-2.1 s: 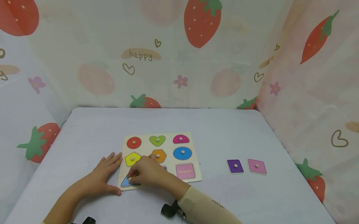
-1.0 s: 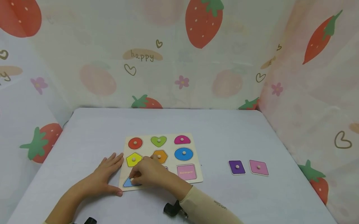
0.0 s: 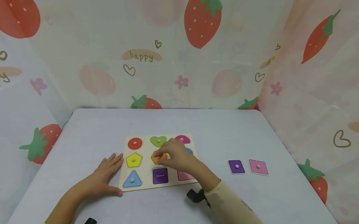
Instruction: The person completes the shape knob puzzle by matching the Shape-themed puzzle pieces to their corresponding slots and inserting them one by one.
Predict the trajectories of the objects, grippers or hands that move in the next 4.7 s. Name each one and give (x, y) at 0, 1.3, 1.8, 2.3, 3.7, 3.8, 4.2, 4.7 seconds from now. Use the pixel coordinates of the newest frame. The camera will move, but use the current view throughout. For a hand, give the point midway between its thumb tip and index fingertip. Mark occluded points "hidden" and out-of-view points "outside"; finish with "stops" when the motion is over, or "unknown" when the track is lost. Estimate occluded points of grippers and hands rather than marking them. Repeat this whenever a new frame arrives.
purple square puzzle piece: (237, 167) (237, 167) (237, 167) (237, 167) (236, 166) (234, 165) (227, 160) (218, 147)
right hand: (155, 157) (210, 145) (218, 147) (224, 152) (229, 162) (228, 161) (222, 156) (212, 144)

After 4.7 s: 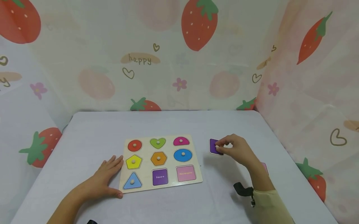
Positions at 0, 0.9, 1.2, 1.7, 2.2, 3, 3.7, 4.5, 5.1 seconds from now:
purple square puzzle piece: (217, 147) (183, 146) (173, 151) (165, 159) (160, 171) (159, 176) stops
right hand: (211, 145) (181, 144) (171, 149) (163, 157) (159, 167) (158, 172) (158, 173) (159, 176) (187, 160)

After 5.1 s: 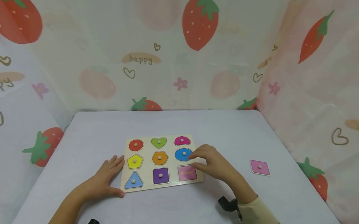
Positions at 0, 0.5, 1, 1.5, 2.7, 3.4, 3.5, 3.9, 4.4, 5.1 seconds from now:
pink rectangle puzzle piece: (260, 167) (260, 167) (260, 167) (260, 167) (258, 163) (251, 147) (248, 145) (233, 138) (215, 139) (198, 147)
right hand: (187, 159) (221, 151) (244, 153) (250, 158) (250, 159) (242, 144) (240, 142) (226, 137) (208, 138) (193, 146)

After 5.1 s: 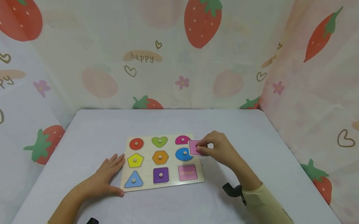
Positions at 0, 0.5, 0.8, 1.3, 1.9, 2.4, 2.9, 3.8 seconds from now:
pink rectangle puzzle piece: (198, 148) (193, 154) (191, 158) (187, 165) (187, 169) (187, 171) (188, 172) hidden
right hand: (193, 146) (189, 151) (187, 156) (184, 162) (183, 166) (183, 168) (183, 169) unknown

